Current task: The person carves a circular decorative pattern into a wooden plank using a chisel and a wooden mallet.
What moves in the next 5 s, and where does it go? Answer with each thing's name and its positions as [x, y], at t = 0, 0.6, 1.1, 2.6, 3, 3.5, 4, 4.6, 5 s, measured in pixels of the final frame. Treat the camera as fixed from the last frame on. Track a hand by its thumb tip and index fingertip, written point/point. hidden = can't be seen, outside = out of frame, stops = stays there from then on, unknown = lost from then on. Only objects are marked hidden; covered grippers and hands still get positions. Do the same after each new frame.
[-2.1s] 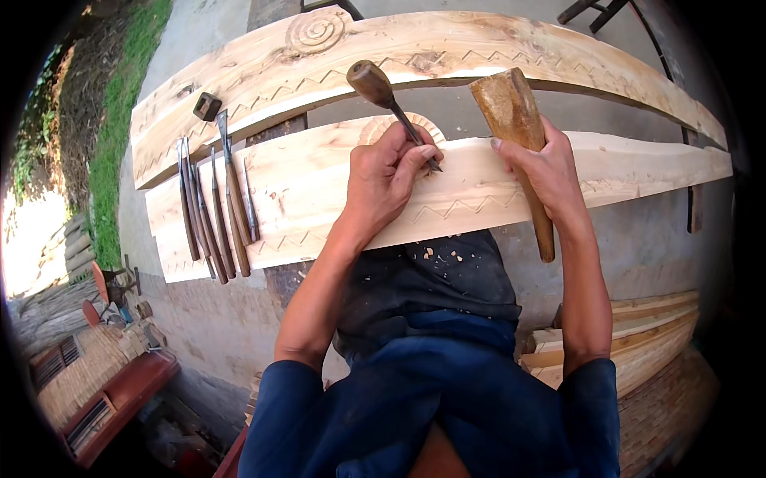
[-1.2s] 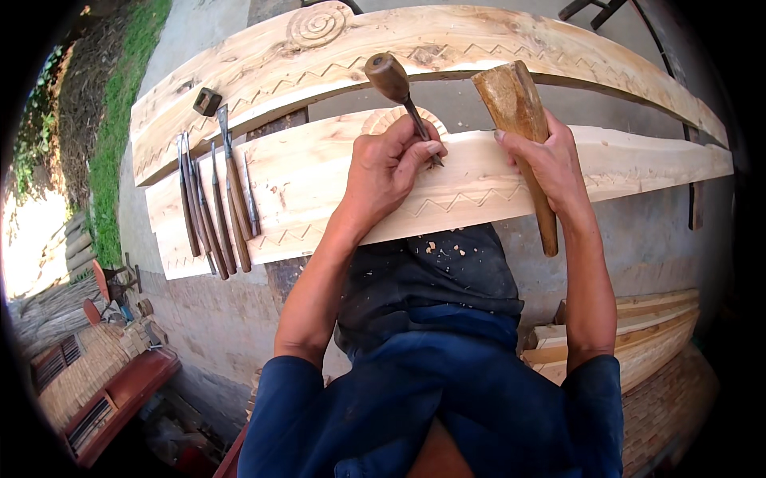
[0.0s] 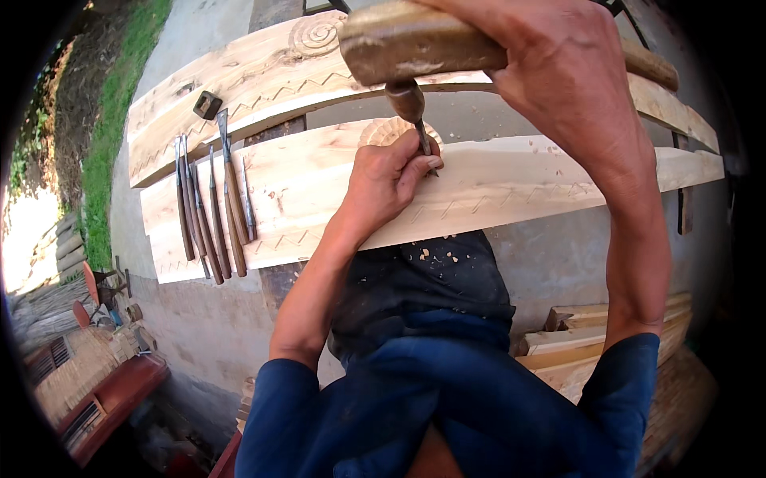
chisel with bulbous wooden handle: [416, 119] [336, 127] [350, 193] [397, 144] [403, 126] [412, 124] [339, 137] [342, 161] [345, 162]
wooden mallet: [479, 45] [533, 116] [531, 146] [507, 99] [476, 58] [591, 81] [536, 87] [500, 135] [500, 134]
left hand: [427, 157]/[429, 156] [381, 138]/[374, 128] [398, 189]/[387, 181] [418, 170]/[414, 156] [415, 162]/[410, 153] [425, 163]/[415, 160] [388, 155]/[382, 149] [388, 173]/[387, 166] [391, 174]/[389, 166]
right hand: [482, 31]/outside [506, 127]/[520, 103] [512, 149]/[516, 141] [493, 115]/[505, 65] [487, 43]/[453, 12] outside [506, 107]/[515, 71] [480, 148]/[486, 119] [482, 146]/[487, 121]

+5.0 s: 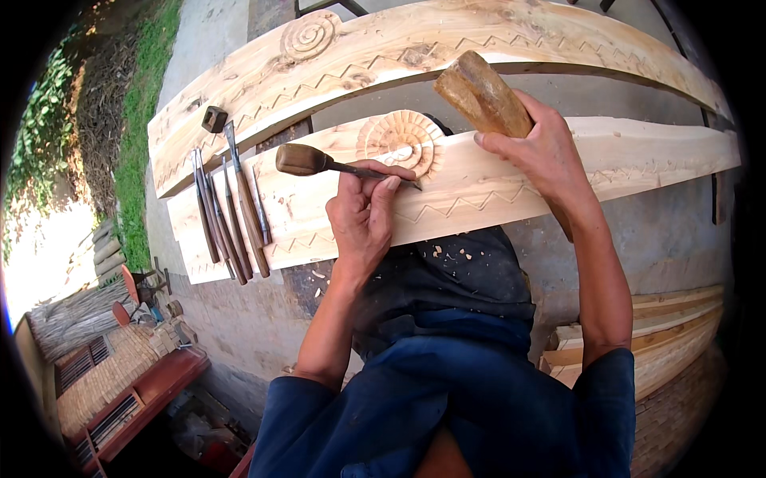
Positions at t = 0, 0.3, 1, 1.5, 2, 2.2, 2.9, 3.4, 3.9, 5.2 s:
chisel with bulbous wooden handle: [340, 167] [345, 165] [391, 125] [365, 146] [330, 159] [338, 162] [359, 151] [392, 130] [401, 133] [300, 131]
wooden mallet: [504, 121] [504, 120] [430, 43] [516, 29] [525, 133] [525, 132] [523, 131] outside [457, 55] [537, 137]
left hand: [389, 175]/[386, 167] [390, 175]/[389, 166] [406, 165]/[401, 157] [405, 169]/[399, 158] [377, 175]/[375, 166] [384, 177]/[382, 169] [394, 174]/[392, 165] [404, 169]/[403, 162] [408, 175]/[404, 167] [336, 129]/[319, 119]
right hand: [482, 137]/[490, 107] [482, 138]/[490, 108] [451, 36]/[402, 7] [483, 74]/[497, 17] [502, 137]/[510, 128] [499, 136]/[509, 128] [499, 136]/[508, 130] [457, 22]/outside [473, 62]/[444, 11] [513, 133]/[520, 130]

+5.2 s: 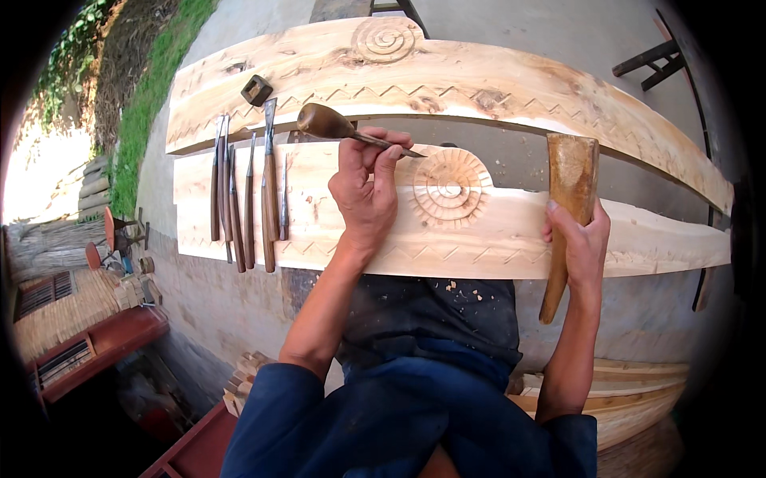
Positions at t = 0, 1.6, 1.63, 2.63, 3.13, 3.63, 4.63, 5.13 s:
chisel with bulbous wooden handle: [356, 135] [460, 129] [460, 128] [443, 142] [456, 142] [399, 131] [445, 145] [446, 144]
wooden mallet: [571, 209] [570, 207] [570, 207] [538, 143] [583, 146] [584, 187] [567, 183] [567, 181]
left hand: [393, 145]/[380, 130] [439, 147]/[448, 136] [440, 148]/[447, 137] [429, 154]/[439, 147] [431, 153]/[437, 144] [409, 146]/[411, 141] [428, 156]/[430, 148] [427, 161]/[443, 145]
right hand: [553, 200]/[557, 197] [552, 196]/[558, 194] [552, 195]/[558, 194] [579, 143]/[564, 78] [588, 169]/[601, 104] [548, 208]/[589, 165] [540, 203]/[575, 164] [536, 202]/[577, 156]

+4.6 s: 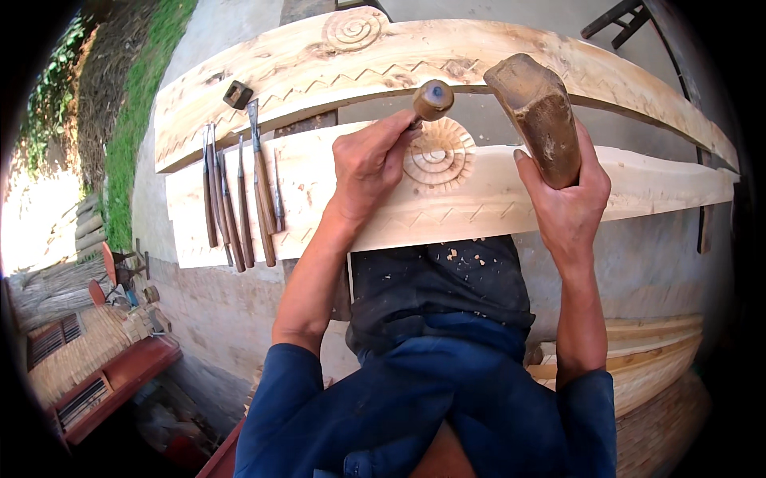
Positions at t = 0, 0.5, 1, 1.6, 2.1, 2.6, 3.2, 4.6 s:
chisel with bulbous wooden handle: [423, 114] [424, 113] [414, 118] [422, 109] [447, 138] [179, 103] [181, 106] [343, 141]
wooden mallet: [543, 127] [543, 124] [510, 88] [598, 61] [548, 142] [515, 152] stops
left hand: [408, 127]/[409, 118] [408, 132]/[421, 114] [404, 130]/[412, 119] [408, 128]/[414, 121] [408, 129]/[420, 117] [200, 94]/[198, 95] [203, 99]/[204, 101] [375, 140]/[373, 144]
right hand: [522, 150]/[548, 108] [518, 149]/[547, 99] [542, 95]/[542, 37] [549, 97]/[564, 24] [525, 140]/[528, 136] [505, 150]/[506, 139] stops

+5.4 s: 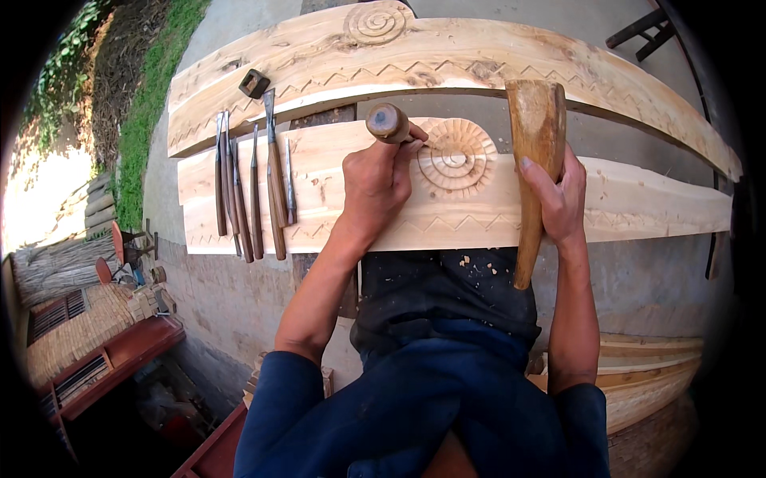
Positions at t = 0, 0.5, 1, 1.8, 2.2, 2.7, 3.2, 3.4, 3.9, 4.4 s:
chisel with bulbous wooden handle: [397, 131] [420, 128] [421, 124] [444, 143] [456, 154] [358, 134] [362, 138] [364, 137] [415, 133] [399, 124]
wooden mallet: [536, 161] [535, 161] [658, 111] [518, 111] [624, 150] [646, 157] [637, 153] [631, 150] [602, 125] [548, 112]
left hand: [409, 143]/[413, 141] [413, 144]/[418, 139] [413, 143]/[423, 135] [417, 145]/[422, 134] [419, 149]/[433, 139] [393, 142]/[391, 140] [396, 142]/[395, 142] [398, 142]/[398, 142] [410, 148]/[411, 150] [409, 145]/[414, 129]
right hand: [526, 161]/[530, 147] [524, 158]/[528, 144] [589, 114]/[624, 92] [552, 129]/[539, 45] [575, 158]/[608, 137] [597, 165]/[619, 153] [585, 164]/[612, 149] [578, 163]/[609, 149] [558, 148]/[589, 119] [526, 139]/[568, 75]

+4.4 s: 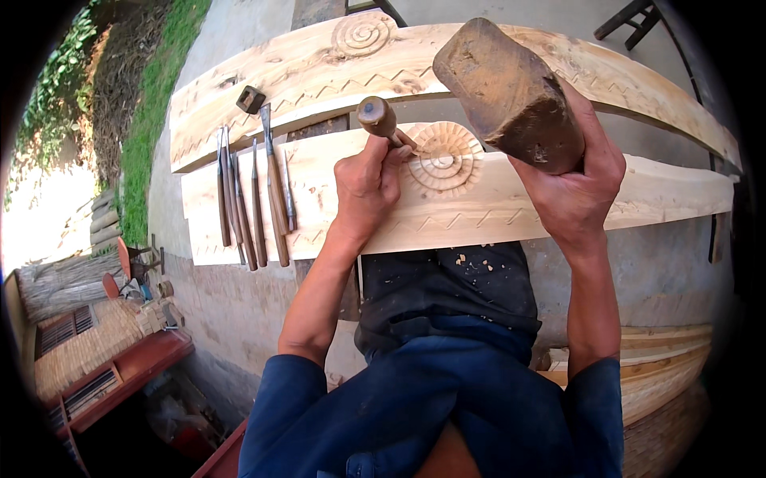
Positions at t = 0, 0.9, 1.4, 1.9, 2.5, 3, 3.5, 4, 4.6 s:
chisel with bulbous wooden handle: [389, 130] [410, 127] [416, 143] [337, 148] [351, 152] [352, 152] [386, 143] [401, 141] [421, 144]
wooden mallet: [524, 108] [512, 73] [500, 99] [583, 123] [581, 114] [576, 111] [557, 114] [543, 109] [507, 91]
left hand: [399, 150]/[402, 135] [408, 153]/[408, 140] [413, 150]/[413, 139] [375, 150]/[373, 145] [384, 153]/[383, 151] [390, 155]/[386, 154] [403, 155]/[402, 155] [405, 155]/[405, 162] [412, 159]/[414, 146]
right hand: [506, 136]/[539, 69] [531, 83]/[521, 19] [535, 101]/[510, 33] [540, 151]/[571, 120] [538, 146]/[568, 114] [537, 145]/[564, 114] [524, 147]/[552, 110] [511, 143]/[543, 91] [539, 107]/[515, 33]

